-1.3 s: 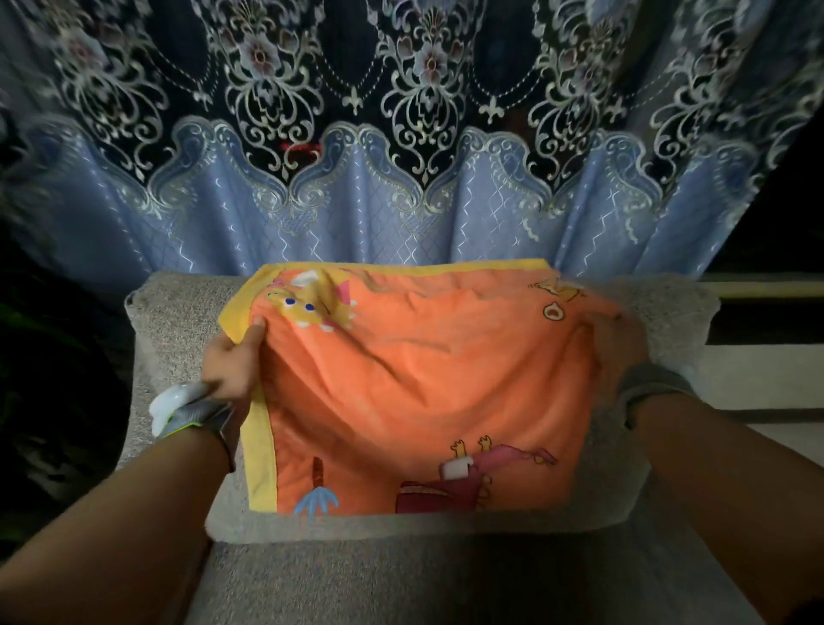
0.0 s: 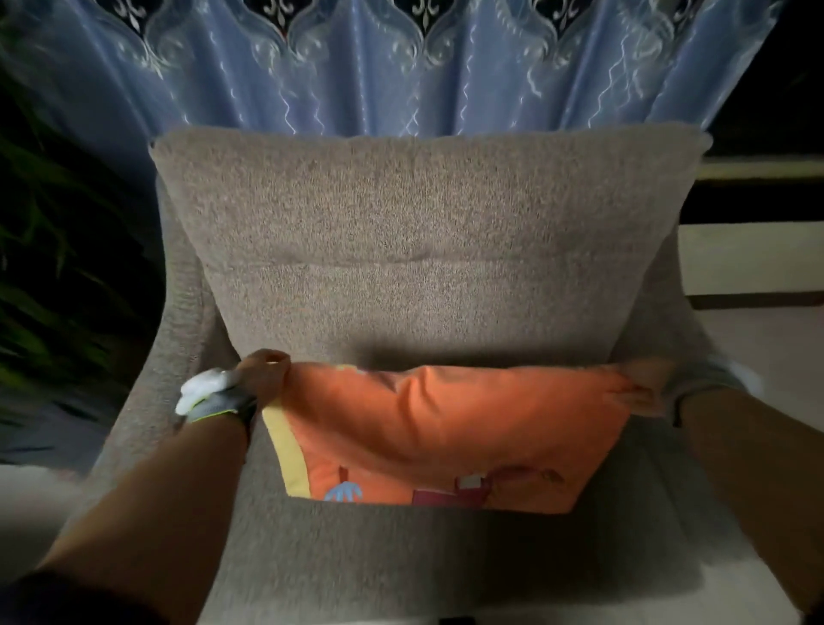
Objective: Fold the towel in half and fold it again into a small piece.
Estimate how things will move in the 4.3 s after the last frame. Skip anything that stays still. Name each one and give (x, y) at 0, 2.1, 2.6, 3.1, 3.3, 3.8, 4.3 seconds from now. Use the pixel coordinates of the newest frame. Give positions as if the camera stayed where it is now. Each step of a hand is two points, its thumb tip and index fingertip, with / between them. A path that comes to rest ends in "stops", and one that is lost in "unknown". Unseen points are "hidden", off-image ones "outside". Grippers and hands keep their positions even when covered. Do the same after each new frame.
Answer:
orange dinosaur towel with yellow trim: hidden (441, 494) (440, 488) (440, 483) (436, 487) (440, 486) (438, 473)

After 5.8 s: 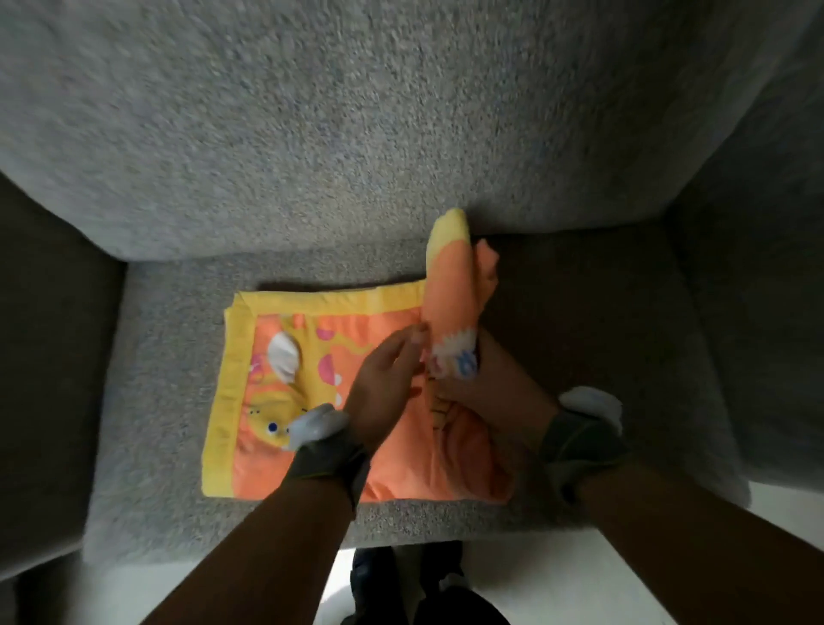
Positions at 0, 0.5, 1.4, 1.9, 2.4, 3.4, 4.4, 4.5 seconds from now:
orange dinosaur towel with yellow trim: (373, 393) (294, 404) (260, 400) (264, 394) (292, 393) outside outside outside
left hand: (428, 331)/(439, 322) (234, 372)/(241, 368) (234, 423)/(222, 413) (221, 395)/(202, 349) (232, 384)/(200, 387) outside outside outside
right hand: (427, 382)/(443, 324) (268, 408)/(278, 352) (231, 291)/(254, 287) (256, 374)/(263, 324) (303, 369)/(339, 324) (16, 301)/(136, 287) outside outside

